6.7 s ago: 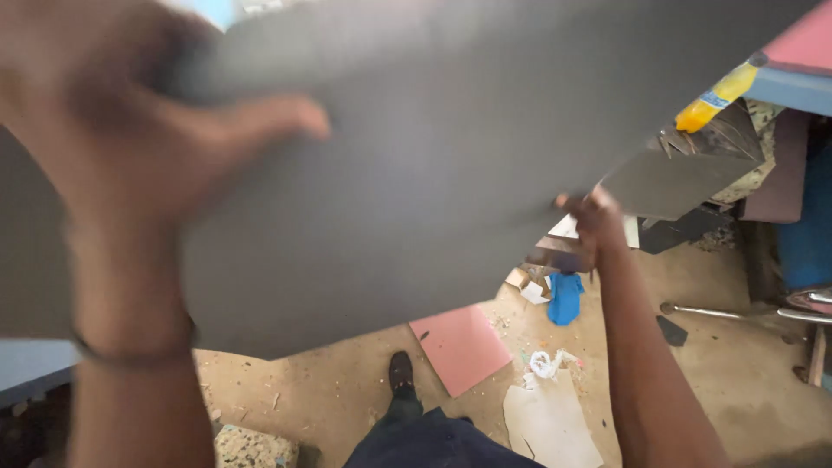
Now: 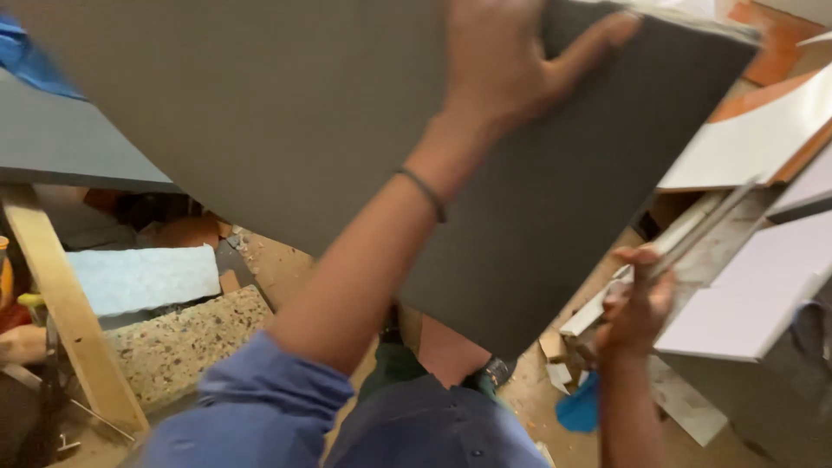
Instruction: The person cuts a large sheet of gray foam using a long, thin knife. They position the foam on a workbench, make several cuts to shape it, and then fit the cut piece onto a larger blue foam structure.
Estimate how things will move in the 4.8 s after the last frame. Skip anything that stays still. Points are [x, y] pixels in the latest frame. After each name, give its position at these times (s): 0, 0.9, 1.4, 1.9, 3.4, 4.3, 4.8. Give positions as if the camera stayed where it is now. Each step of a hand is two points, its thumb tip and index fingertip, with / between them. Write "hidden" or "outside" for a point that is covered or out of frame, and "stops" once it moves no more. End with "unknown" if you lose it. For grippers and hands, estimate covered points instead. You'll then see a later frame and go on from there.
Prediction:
large gray foam sheet: [390, 137] [354, 108] [400, 137] [408, 173] [361, 113] [356, 132] [339, 120]
long thin metal blade: [682, 241] [632, 193] [666, 140] hidden [390, 81] [377, 127] [382, 127]
left hand: [625, 22]/[539, 30] [412, 162]/[396, 91] [463, 179]/[457, 111] [472, 193]/[466, 143] [257, 74]/[229, 67] [275, 101]/[250, 107] [271, 102]/[255, 119]
right hand: [644, 252]/[644, 259] [623, 107]/[646, 147] [631, 126]/[642, 159] [599, 180]/[610, 221] [387, 88]/[393, 72] [373, 132]/[377, 121] [377, 132]/[385, 122]

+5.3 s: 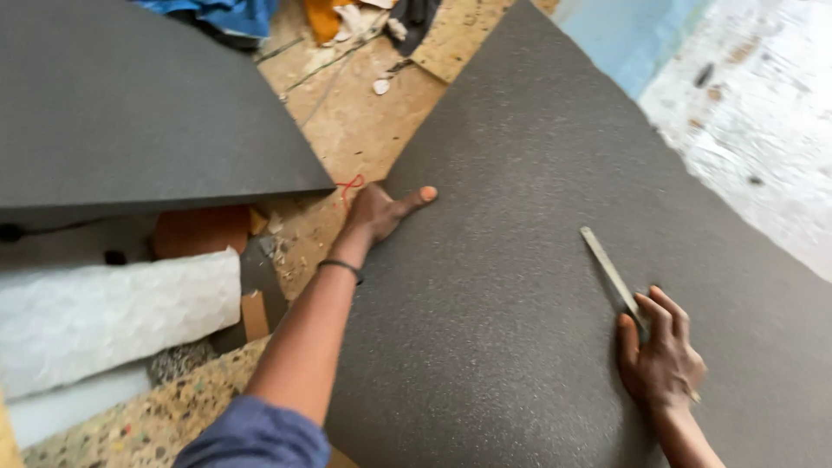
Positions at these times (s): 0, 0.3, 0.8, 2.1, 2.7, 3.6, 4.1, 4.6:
large gray foam sheet: [559, 286] [575, 315] [576, 339] [587, 360] [697, 407] [679, 433] [621, 393] [681, 417]
long thin metal blade: [633, 308] [626, 304] [608, 312] [607, 311] outside outside outside outside
left hand: [434, 192]/[388, 206] [434, 136]/[400, 112] [588, 143]/[530, 94] outside/[627, 425] outside/[613, 429] outside outside outside
right hand: [625, 317]/[642, 298] [616, 314]/[635, 285] [600, 316]/[610, 294] [602, 312]/[603, 296] outside outside outside outside

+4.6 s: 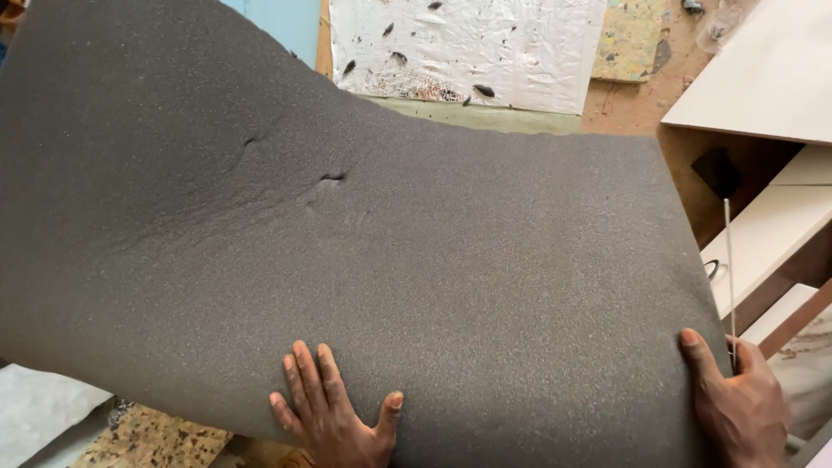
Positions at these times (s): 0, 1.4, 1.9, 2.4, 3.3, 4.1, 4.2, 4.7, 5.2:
large gray foam sheet: [358, 260] [293, 219] [262, 165] [315, 149] [306, 194] [319, 205] [321, 204] [321, 220] [307, 234]
long thin metal blade: [731, 292] [315, 108] outside outside [404, 120] [392, 173] [395, 177] [393, 192] [396, 188]
left hand: [399, 396]/[318, 349] [198, 384]/[183, 381] [57, 376]/[82, 375] [329, 234]/[246, 184] [403, 226]/[332, 176] [138, 121]/[67, 113] [143, 125]/[55, 99] [173, 126]/[100, 89] [12, 207]/[80, 257]
right hand: [689, 331]/[714, 344] [325, 145]/[347, 115] outside outside [398, 156]/[420, 146] [380, 197]/[403, 187] [380, 196]/[402, 188] [383, 213]/[405, 211] [386, 207]/[411, 204]

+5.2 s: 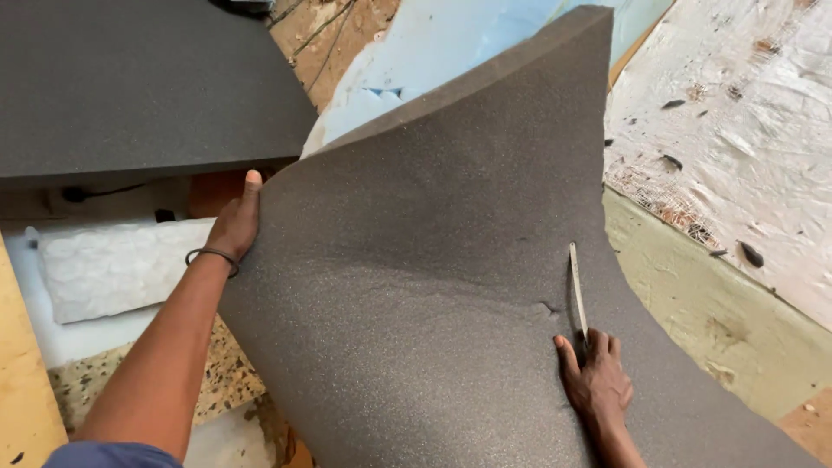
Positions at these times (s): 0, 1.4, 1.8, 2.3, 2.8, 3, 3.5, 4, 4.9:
large gray foam sheet: [468, 319] [614, 439] outside outside [602, 402] [592, 397] [566, 378] [539, 368] [533, 374]
long thin metal blade: [580, 319] outside outside outside outside outside outside [698, 311] [702, 310]
left hand: [252, 172]/[271, 227] [655, 418]/[617, 346] [799, 391]/[721, 345] outside [702, 366]/[652, 335] [704, 372]/[672, 335] outside/[679, 403] [718, 427]/[704, 367] [675, 443]/[680, 413]
right hand: [561, 337]/[584, 341] outside outside outside outside outside outside [716, 371]/[741, 343] [693, 458]/[698, 432]

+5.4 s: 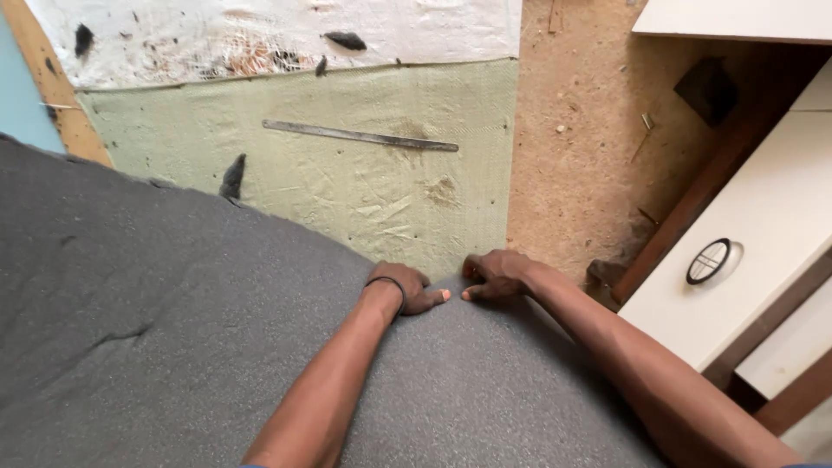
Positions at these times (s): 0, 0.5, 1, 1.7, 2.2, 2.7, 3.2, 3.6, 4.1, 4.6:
large gray foam sheet: [279, 358] [276, 359] [278, 360] [282, 354] [244, 336] outside outside outside outside outside
left hand: [449, 292]/[427, 290] [455, 288]/[428, 287] [454, 285]/[428, 290] [456, 291]/[418, 303] [445, 263]/[416, 268] [149, 239]/[122, 213] outside outside outside outside
right hand: [461, 295]/[467, 275] [478, 294]/[477, 283] [470, 297]/[475, 291] [583, 131]/[600, 38] outside/[389, 419] [258, 394]/[281, 318] [112, 353]/[89, 291] [121, 350]/[103, 287] [129, 340]/[103, 281] [90, 385]/[128, 302]

